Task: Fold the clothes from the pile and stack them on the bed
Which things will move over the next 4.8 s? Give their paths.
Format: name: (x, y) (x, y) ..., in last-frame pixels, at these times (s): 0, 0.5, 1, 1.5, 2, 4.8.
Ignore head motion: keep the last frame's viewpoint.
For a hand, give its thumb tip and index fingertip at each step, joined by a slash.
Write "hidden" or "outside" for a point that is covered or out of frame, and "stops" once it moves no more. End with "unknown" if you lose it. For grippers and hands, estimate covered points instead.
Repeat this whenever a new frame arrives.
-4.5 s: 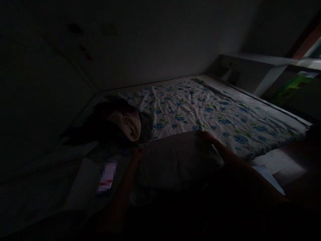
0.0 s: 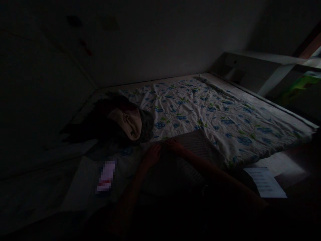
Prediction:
gray garment: (178, 161) (178, 164) (174, 161) (175, 160) (175, 159) (245, 120)
left hand: (161, 152)/(163, 147) (153, 149)/(157, 146) (147, 147)/(148, 143) (147, 148)/(148, 144) (148, 144)/(150, 141) (209, 134)/(209, 129)

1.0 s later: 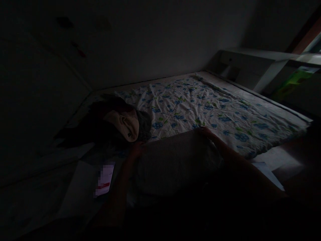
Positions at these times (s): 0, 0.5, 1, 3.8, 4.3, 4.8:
gray garment: (173, 161) (174, 160) (174, 159) (241, 117) (243, 129) (242, 129)
left hand: (145, 148)/(145, 144) (145, 149)/(147, 145) (146, 145)/(147, 142) (206, 133)/(207, 128) (158, 169)/(155, 166) (135, 144)/(132, 142)
right hand: (198, 132)/(198, 130) (199, 133)/(198, 129) (153, 147)/(155, 139) unknown

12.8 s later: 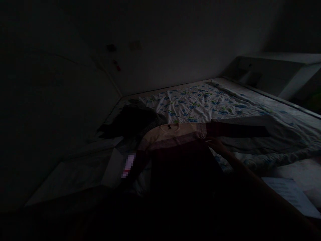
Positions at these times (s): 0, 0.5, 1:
right hand: (204, 142)/(203, 140) (209, 156)/(211, 154) unknown

